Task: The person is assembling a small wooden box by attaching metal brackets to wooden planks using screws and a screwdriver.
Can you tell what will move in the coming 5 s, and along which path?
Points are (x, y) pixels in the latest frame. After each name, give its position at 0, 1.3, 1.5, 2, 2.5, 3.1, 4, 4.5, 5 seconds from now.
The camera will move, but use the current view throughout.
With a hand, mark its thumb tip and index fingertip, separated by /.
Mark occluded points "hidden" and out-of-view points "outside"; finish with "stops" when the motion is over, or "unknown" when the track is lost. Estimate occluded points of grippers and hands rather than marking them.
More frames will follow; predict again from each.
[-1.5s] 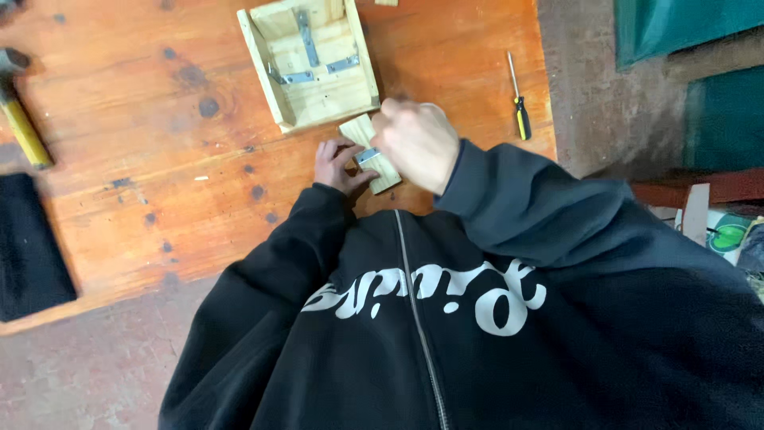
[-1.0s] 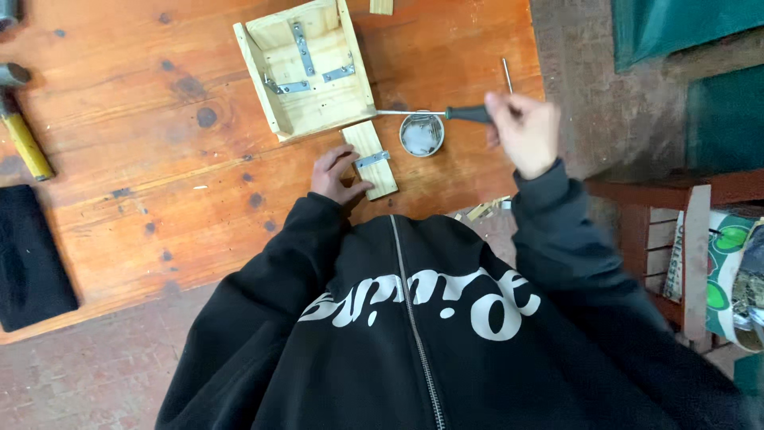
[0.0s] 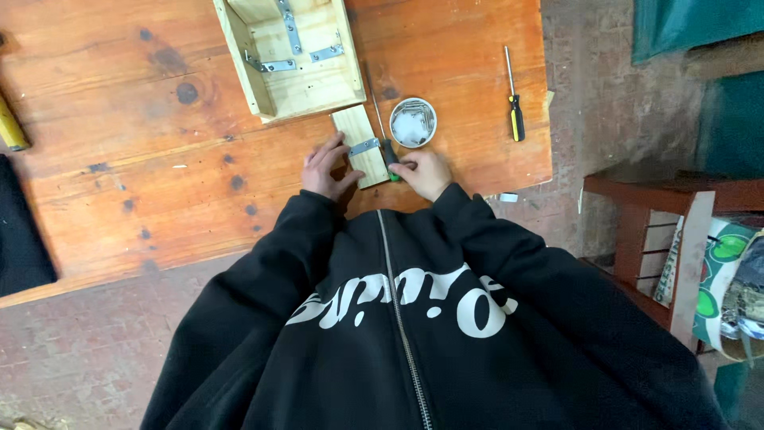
green and black screwdriver: (384, 139) (375, 130) (375, 130) (375, 130) (375, 130) (375, 130) (437, 132) (369, 158) (367, 158)
left hand: (366, 174)/(349, 148) (365, 174)/(345, 147) (362, 173)/(346, 155) (361, 171)/(346, 153) (362, 171)/(347, 152) (357, 168)/(346, 150) (353, 156)/(350, 155) stops
right hand: (388, 167)/(397, 161) (378, 159)/(375, 153) (372, 160)/(367, 152) (356, 155)/(354, 153) (355, 159)/(350, 154) (350, 164)/(347, 158) (460, 139)/(481, 121) (372, 164)/(379, 140) (378, 165)/(374, 137)

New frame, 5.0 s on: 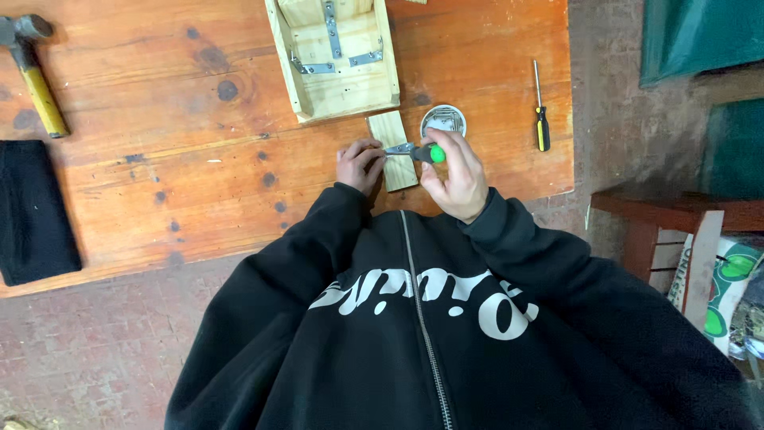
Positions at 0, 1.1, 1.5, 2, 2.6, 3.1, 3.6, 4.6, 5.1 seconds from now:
green and black screwdriver: (415, 153) (405, 153) (407, 148) (397, 157) (396, 148) (396, 148) (399, 151) (398, 135) (397, 149)
right hand: (427, 160)/(427, 132) (412, 159)/(418, 138) (413, 141)/(423, 130) (397, 158)/(410, 154) (399, 145)/(401, 128) (400, 145)/(404, 129) (392, 161)/(394, 134) (401, 128)/(405, 114) (406, 154)/(400, 143)

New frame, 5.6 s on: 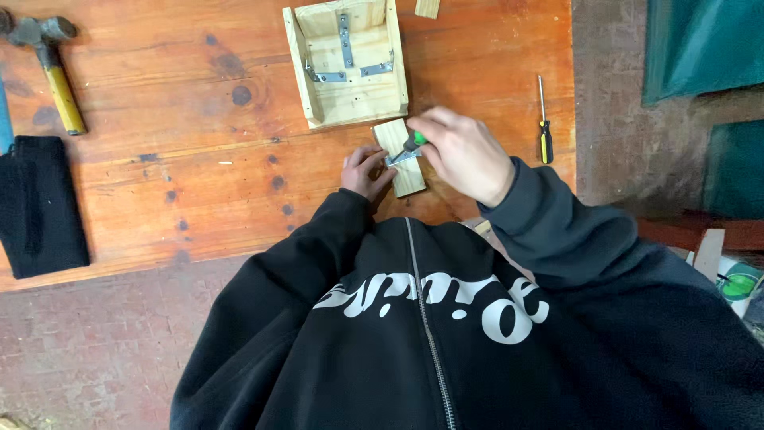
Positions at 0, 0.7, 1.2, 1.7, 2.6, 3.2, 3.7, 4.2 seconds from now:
green and black screwdriver: (408, 146) (410, 160) (406, 157) (417, 147) (456, 132) (445, 141) (426, 142) (414, 123)
short wooden plank with metal bracket: (400, 158) (399, 159) (399, 159) (399, 158) (401, 158) (405, 153) (390, 157) (381, 145)
left hand: (397, 170)/(387, 152) (396, 172)/(386, 154) (397, 172)/(386, 153) (397, 171)/(386, 152) (395, 167)/(391, 158) (400, 157)/(396, 154) (386, 162)/(382, 161) (377, 156)/(374, 156)
right hand: (425, 147)/(412, 127) (419, 165)/(428, 161) (416, 157)/(413, 152) (417, 147)/(422, 138) (451, 125)/(464, 119) (448, 166)/(449, 163) (423, 173)/(432, 165) (415, 183)/(410, 170)

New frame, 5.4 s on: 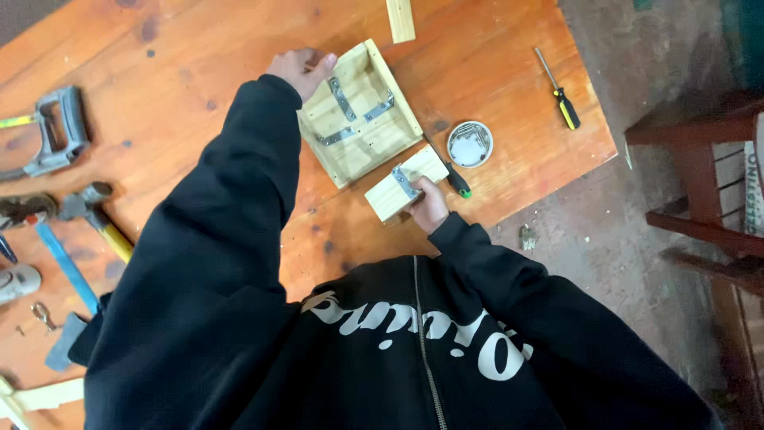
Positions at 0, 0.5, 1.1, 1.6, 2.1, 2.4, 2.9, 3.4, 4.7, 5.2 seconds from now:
short wooden plank with metal bracket: (406, 183) (412, 181) (421, 175) (434, 177) stops
open wooden box with brackets: (356, 116) (349, 148) (365, 199) (395, 198) stops
left hand: (333, 57)/(322, 59) (315, 101)/(304, 118) (350, 214)/(327, 200) (377, 213)/(356, 215) (371, 208)/(350, 202) (366, 211)/(340, 202) (362, 208)/(339, 198) (364, 213)/(350, 202) (368, 215)/(363, 214) (383, 211)/(379, 210)
right hand: (412, 182)/(403, 170) (411, 185)/(411, 171) (421, 177)/(422, 169) (423, 178)/(439, 171) (423, 179)/(437, 172) (426, 177)/(439, 171) (425, 181)/(437, 175) stops

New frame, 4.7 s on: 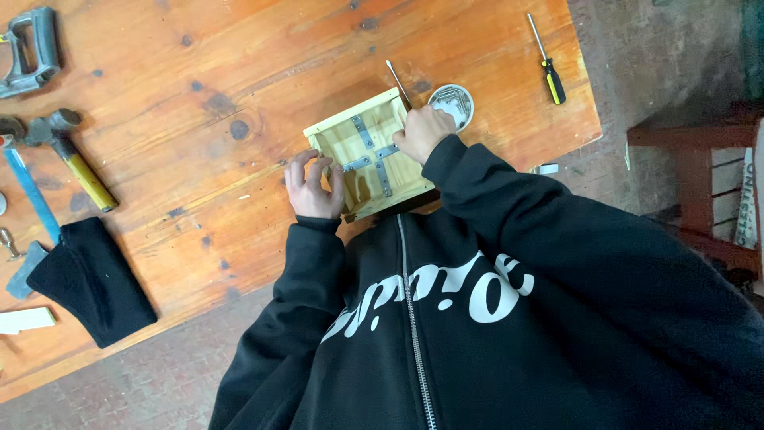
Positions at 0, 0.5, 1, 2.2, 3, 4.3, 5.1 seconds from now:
short wooden plank with metal bracket: (412, 139) (410, 138) (415, 133) (408, 124) (408, 124) (408, 124) (405, 138)
small metal screw: hidden hidden hidden hidden (468, 121) (384, 178) hidden
left hand: (335, 165)/(329, 164) (351, 162)/(346, 160) (355, 158)/(351, 152) (455, 122)/(450, 118) (470, 122)/(468, 113) (379, 185)/(377, 175) (398, 182)/(376, 160)
right hand: (402, 133)/(415, 136) (397, 133)/(413, 136) (401, 129)/(425, 128) (459, 107)/(453, 102) (468, 125)/(463, 116) (391, 176)/(389, 174) (388, 141)/(392, 140)

